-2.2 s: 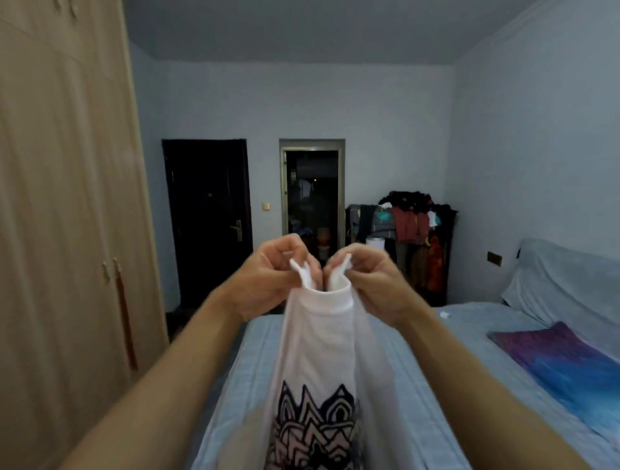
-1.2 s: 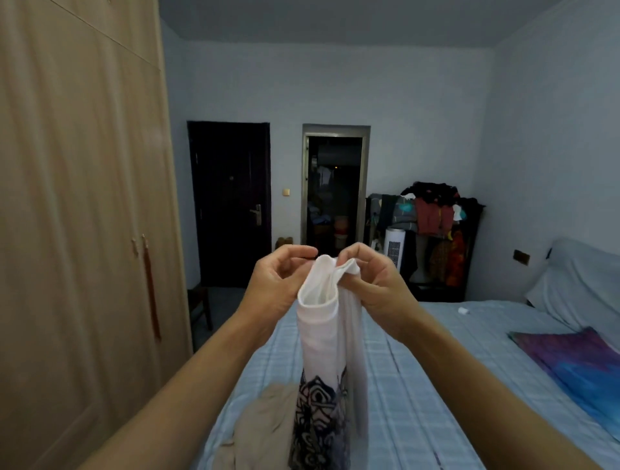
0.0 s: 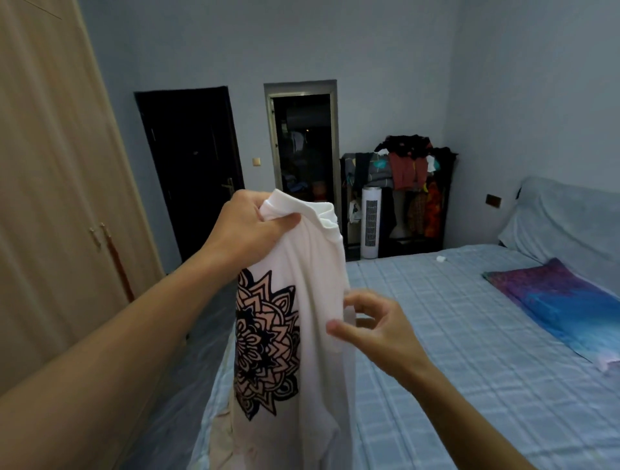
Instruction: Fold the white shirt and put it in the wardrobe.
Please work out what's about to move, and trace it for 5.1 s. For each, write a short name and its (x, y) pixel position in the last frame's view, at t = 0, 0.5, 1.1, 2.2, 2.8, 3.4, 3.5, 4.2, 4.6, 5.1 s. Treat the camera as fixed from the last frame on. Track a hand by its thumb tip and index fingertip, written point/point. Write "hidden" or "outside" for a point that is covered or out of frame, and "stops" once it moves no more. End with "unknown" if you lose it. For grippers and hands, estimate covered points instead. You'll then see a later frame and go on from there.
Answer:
white shirt with black mandala print: (298, 344) (284, 348) (295, 381) (319, 398) (361, 373) (335, 293) (338, 274) (370, 439) outside outside
left hand: (298, 211)/(297, 212) (259, 211)/(259, 206) (262, 258)/(263, 254) (255, 308)/(261, 286) (306, 302)/(310, 290) (300, 243)/(297, 233) (302, 238)/(300, 230) (344, 468)/outside outside outside
right hand: (326, 323)/(334, 311) (340, 300)/(350, 309) (364, 320)/(354, 322) (415, 329)/(414, 335) (439, 359)/(446, 356) (400, 272)/(407, 277) (404, 259)/(408, 262) outside outside outside

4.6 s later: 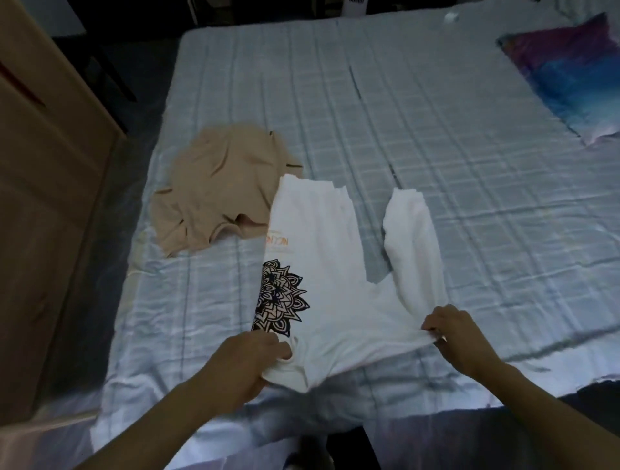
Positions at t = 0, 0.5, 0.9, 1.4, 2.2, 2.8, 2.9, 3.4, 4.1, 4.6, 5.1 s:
white shirt with black mandala print: (327, 286) (323, 329) (322, 326) (342, 309) (342, 256) (368, 249) (368, 250) (368, 230) (315, 274) (308, 276) (313, 298)
left hand: (259, 384)/(285, 362) (281, 468)/(297, 430) (295, 409)/(301, 390) (341, 317)/(339, 309) (408, 232)/(401, 225) (456, 243)/(443, 234) (460, 244)/(448, 233) (458, 206)/(456, 214) (296, 216)/(294, 212) (302, 226)/(293, 202) (317, 312)/(317, 285)
right hand: (439, 347)/(426, 337) (396, 391)/(391, 383) (335, 405)/(341, 360) (388, 308)/(396, 287) (417, 221)/(423, 223) (473, 234)/(486, 234) (468, 234)/(481, 236) (441, 218)/(440, 214) (330, 236)/(330, 230) (318, 283)/(328, 259) (316, 341)/(328, 313)

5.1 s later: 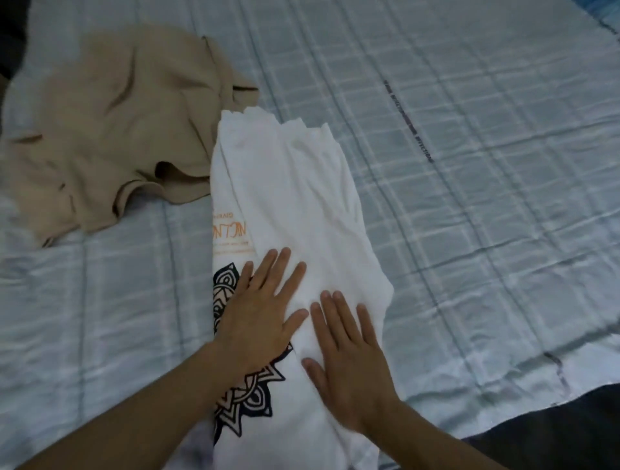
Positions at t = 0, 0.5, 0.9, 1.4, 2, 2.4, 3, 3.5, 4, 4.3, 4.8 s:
white shirt with black mandala print: (295, 286) (296, 319) (285, 343) (288, 333) (298, 247) (284, 188) (279, 174) (277, 178) (282, 186) (283, 183) (291, 247)
left hand: (304, 306)/(299, 264) (298, 328)/(297, 279) outside/(266, 424) outside (248, 244)/(235, 258) (231, 119)/(216, 134) (269, 161)/(264, 133) (267, 180)/(264, 153) (276, 274)/(272, 214) (245, 259)/(263, 225) (260, 321)/(276, 304)
right hand: (307, 352)/(320, 306) (311, 354)/(319, 309) outside/(328, 412) outside/(339, 432) (356, 260)/(366, 252) (329, 143)/(330, 136) (291, 171)/(298, 142) (295, 189)/(297, 156) (327, 275)/(312, 210) (340, 254)/(320, 215) (349, 319)/(326, 290)

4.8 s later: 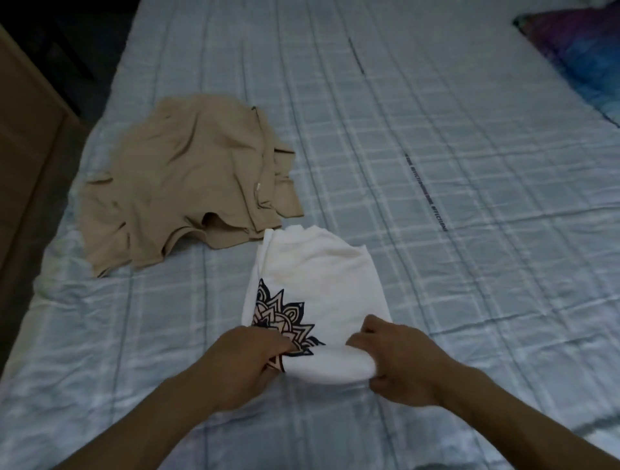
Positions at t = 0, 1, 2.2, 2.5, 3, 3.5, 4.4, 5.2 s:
white shirt with black mandala print: (318, 305) (317, 258) (326, 242) (235, 173) hidden hidden hidden hidden
left hand: (283, 371)/(298, 356) (308, 271)/(311, 241) (272, 267)/(300, 237) (76, 260)/(151, 190) unknown
right hand: (365, 379)/(344, 347) (324, 261)/(333, 230) (367, 294)/(345, 238) (345, 243)/(296, 170) unknown

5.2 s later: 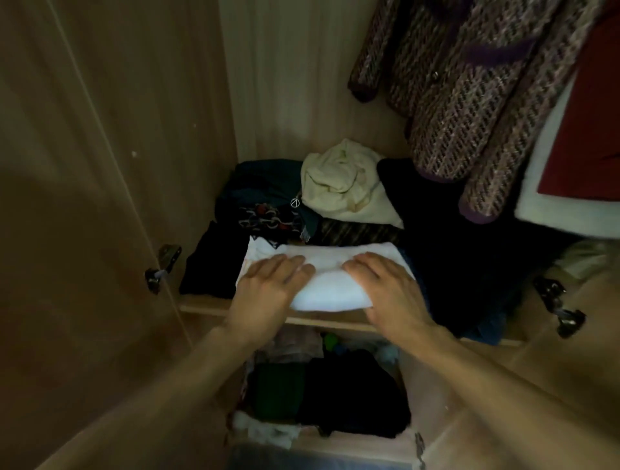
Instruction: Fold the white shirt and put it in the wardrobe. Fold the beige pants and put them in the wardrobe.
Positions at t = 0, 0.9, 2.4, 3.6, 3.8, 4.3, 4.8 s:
white shirt with black mandala print: (327, 276) (329, 250) (339, 269) (339, 269) (339, 269) hidden hidden
left hand: (288, 295)/(306, 276) (301, 280)/(324, 246) (348, 308)/(350, 287) outside unknown
right hand: (363, 304)/(345, 265) (342, 246)/(345, 236) (383, 313)/(401, 285) outside unknown

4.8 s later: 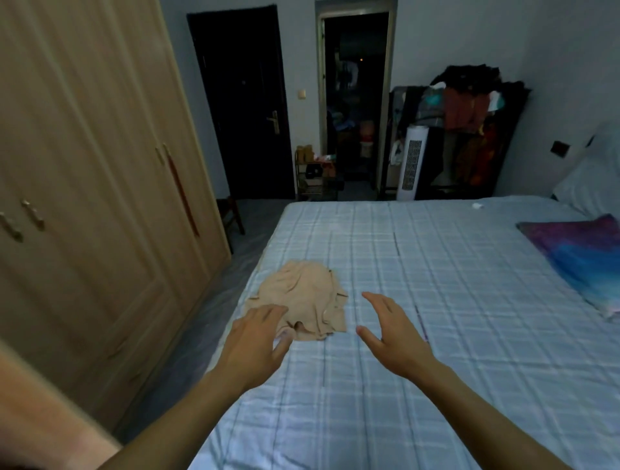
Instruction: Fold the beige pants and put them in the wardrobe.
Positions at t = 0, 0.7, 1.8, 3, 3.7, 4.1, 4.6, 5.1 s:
beige pants: (300, 298) (300, 298) (296, 303) (294, 273) (302, 288) (289, 273) (308, 285) (348, 255)
left hand: (291, 334)/(287, 313) (267, 283)/(268, 282) (287, 347)/(289, 332) (288, 222)/(293, 221) (280, 200)/(285, 199) (230, 202)/(238, 199) (209, 198)/(217, 191) (264, 120)/(271, 120)
right hand: (355, 325)/(364, 294) (323, 287)/(329, 269) (297, 348)/(299, 328) (296, 261)/(307, 254) (321, 265)/(321, 262) (341, 231)/(333, 228) (369, 206)/(358, 195) (451, 147)/(432, 139)

